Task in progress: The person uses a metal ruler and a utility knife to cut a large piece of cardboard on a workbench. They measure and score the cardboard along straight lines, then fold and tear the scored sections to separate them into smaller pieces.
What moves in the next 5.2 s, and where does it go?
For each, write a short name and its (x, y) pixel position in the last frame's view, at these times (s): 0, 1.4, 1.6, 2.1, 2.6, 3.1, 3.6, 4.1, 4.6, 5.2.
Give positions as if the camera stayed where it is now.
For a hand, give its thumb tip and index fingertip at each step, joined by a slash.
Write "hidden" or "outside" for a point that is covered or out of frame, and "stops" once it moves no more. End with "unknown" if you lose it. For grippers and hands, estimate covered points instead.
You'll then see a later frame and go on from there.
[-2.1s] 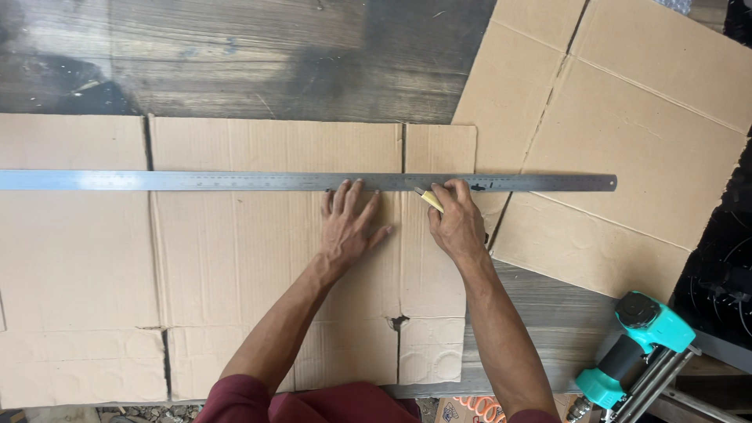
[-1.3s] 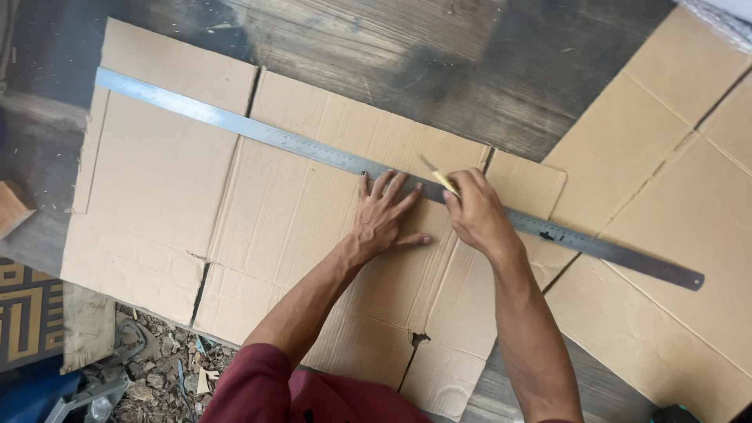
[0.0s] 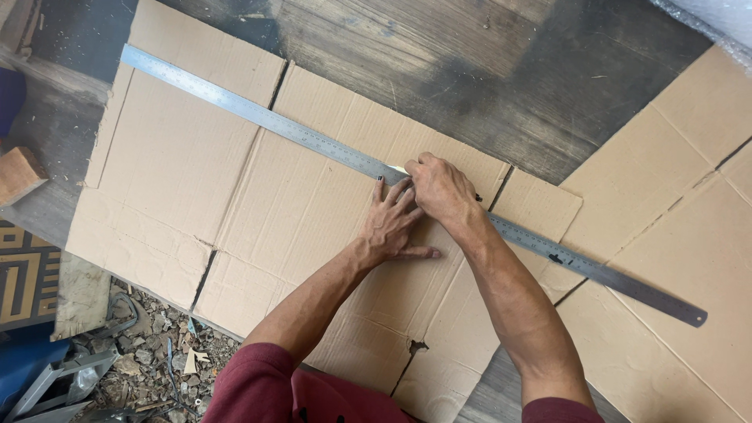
long metal ruler: (394, 176) (389, 175) (391, 177) (396, 178) (401, 202) (379, 228) (343, 230) (326, 236) (321, 240) (223, 204)
yellow utility knife: (421, 176) (565, 251) (586, 261) (612, 275) (521, 268) (443, 262) (379, 251) (335, 223) (321, 231) (268, 208)
left hand: (437, 255)/(429, 202) (446, 249)/(437, 197) (448, 251)/(435, 197) (449, 251)/(437, 196) (438, 253)/(431, 211) (409, 270)/(407, 236) (330, 250)/(328, 215) (275, 239)/(270, 204) (275, 239)/(268, 204) (240, 212)/(212, 182)
right hand: (420, 176)/(414, 180) (559, 252)/(556, 251) (583, 263)/(578, 262) (609, 279)/(608, 273) (503, 270)/(523, 240) (425, 270)/(439, 248) (357, 259)/(378, 240) (314, 231)/(335, 214) (300, 239)/(319, 225) (257, 222)/(259, 206)

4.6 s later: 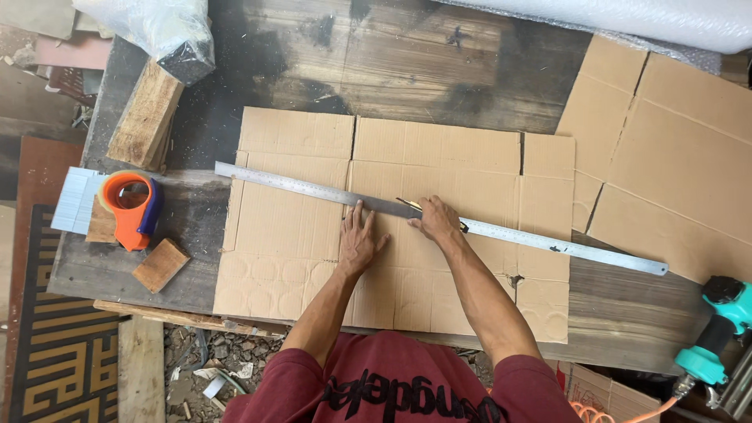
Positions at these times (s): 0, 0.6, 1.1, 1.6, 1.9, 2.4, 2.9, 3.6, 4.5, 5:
long metal ruler: (429, 216) (378, 193) (266, 199) (194, 257) (187, 270) (166, 270) stops
yellow utility knife: (425, 211) (403, 190) (283, 191) (215, 218) (228, 208) (344, 163) (488, 175) (464, 158) (433, 153) (432, 153)
long flattened cardboard box with a small hole: (397, 221) (397, 221) (397, 221) (397, 221) (397, 221) (397, 221) (404, 225) (394, 236) (372, 230) (370, 230)
left hand: (388, 236)/(373, 213) (374, 209)/(357, 189) (246, 248)/(219, 247) (198, 273)/(183, 287) (192, 256)/(175, 270) (277, 180)/(253, 176) (431, 187)/(435, 137) (439, 146)/(432, 145) (424, 137)/(421, 142) (426, 136)/(421, 142)
right hand: (413, 222)/(420, 210) (396, 205)/(397, 191) (276, 194)/(258, 184) (210, 232)/(194, 214) (225, 216)/(219, 203) (346, 170)/(340, 159) (485, 176)/(483, 180) (462, 161)/(462, 146) (430, 167)/(432, 152) (428, 163)/(430, 146)

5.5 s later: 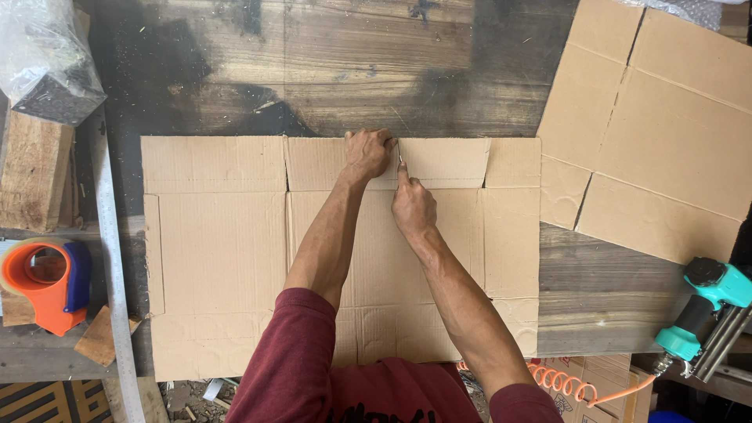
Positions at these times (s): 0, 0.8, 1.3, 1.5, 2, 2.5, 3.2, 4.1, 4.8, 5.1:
yellow utility knife: (402, 170) (401, 184) (399, 179) (397, 173) (394, 184) (396, 171) (394, 180) (394, 193) stops
left hand: (394, 141)/(390, 143) (393, 144)/(388, 147) (387, 143)/(383, 142) (373, 152)/(379, 143) (372, 157)/(379, 137) (367, 155)/(375, 141) (375, 163)/(379, 138) stops
right hand: (403, 192)/(404, 167) (403, 205)/(402, 180) (397, 198)/(398, 175) (396, 189)/(396, 167) (393, 201)/(393, 180) (396, 189)/(396, 169) (395, 195)/(393, 177) (396, 211)/(394, 191) stops

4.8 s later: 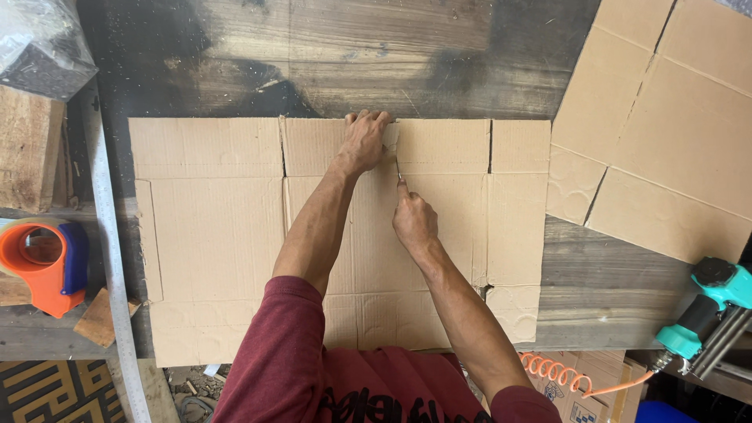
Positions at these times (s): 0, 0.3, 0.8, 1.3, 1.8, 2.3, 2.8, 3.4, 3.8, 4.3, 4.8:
yellow utility knife: (401, 184) (401, 186) (419, 185) (400, 164) (392, 160) (389, 146) (386, 173) (387, 189) (386, 199) (387, 198) (395, 199)
long flattened cardboard box with a small hole: (340, 237) (341, 237) (342, 236) (372, 235) (372, 234) (371, 235) (370, 237) (374, 249) (373, 253) (373, 251) (373, 239)
left hand: (381, 150)/(387, 127) (383, 150)/(389, 127) (345, 135)/(343, 121) (375, 125)/(382, 121) (375, 125)/(381, 121) (379, 128)/(381, 125) (376, 128)/(379, 125) (378, 136)/(378, 134) (376, 140)/(378, 137) (377, 140)/(380, 139) (375, 128)/(379, 126)
right hand: (404, 208)/(402, 183) (403, 205)/(401, 182) (415, 197)/(413, 177) (399, 171)/(399, 144) (390, 175)/(392, 154) (389, 169)/(391, 143) (387, 195)/(388, 169) (388, 210)/(388, 185) (387, 223)/(388, 198) (387, 217)/(388, 193) (395, 216)/(396, 193)

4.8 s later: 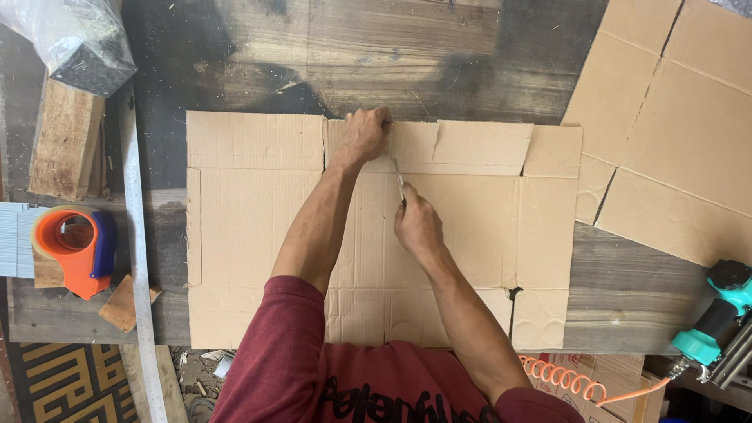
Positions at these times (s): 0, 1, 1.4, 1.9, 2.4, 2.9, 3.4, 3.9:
yellow utility knife: (402, 190) (498, 240) (597, 252) (600, 284) stops
long flattened cardboard box with a small hole: (381, 233) (389, 234) (385, 236) (399, 242) (391, 243) (385, 216) (368, 197) (369, 193)
left hand: (385, 125)/(388, 124) (433, 256)/(414, 223) (461, 272)/(438, 241) (506, 281)/(494, 250) (420, 295)/(388, 273) (416, 288)/(382, 256) (408, 268)/(385, 236) (423, 259)/(403, 234)
right hand: (403, 208)/(404, 187) (480, 234)/(493, 209) (570, 250)/(585, 223) (517, 272)/(524, 251) (446, 286)/(458, 245) (436, 305)/(458, 275) (449, 268)/(483, 249) (422, 265)/(428, 250)

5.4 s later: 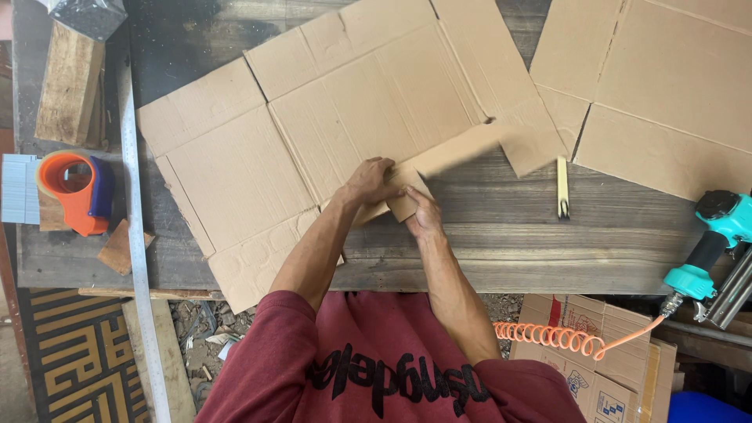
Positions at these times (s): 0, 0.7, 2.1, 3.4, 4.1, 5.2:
long flattened cardboard box with a small hole: (350, 134) (353, 133) (340, 124) (355, 106) (360, 114) (361, 119)
left hand: (401, 192)/(394, 166) (387, 179)/(394, 172) (387, 176)/(390, 171) (381, 173)/(388, 169) (447, 223)/(453, 164) (443, 177)/(447, 158)
right hand: (405, 187)/(406, 184) (409, 175)/(427, 155) (406, 170)/(403, 170) (447, 218)/(430, 176) (444, 212)/(462, 182) (448, 170)/(455, 171)

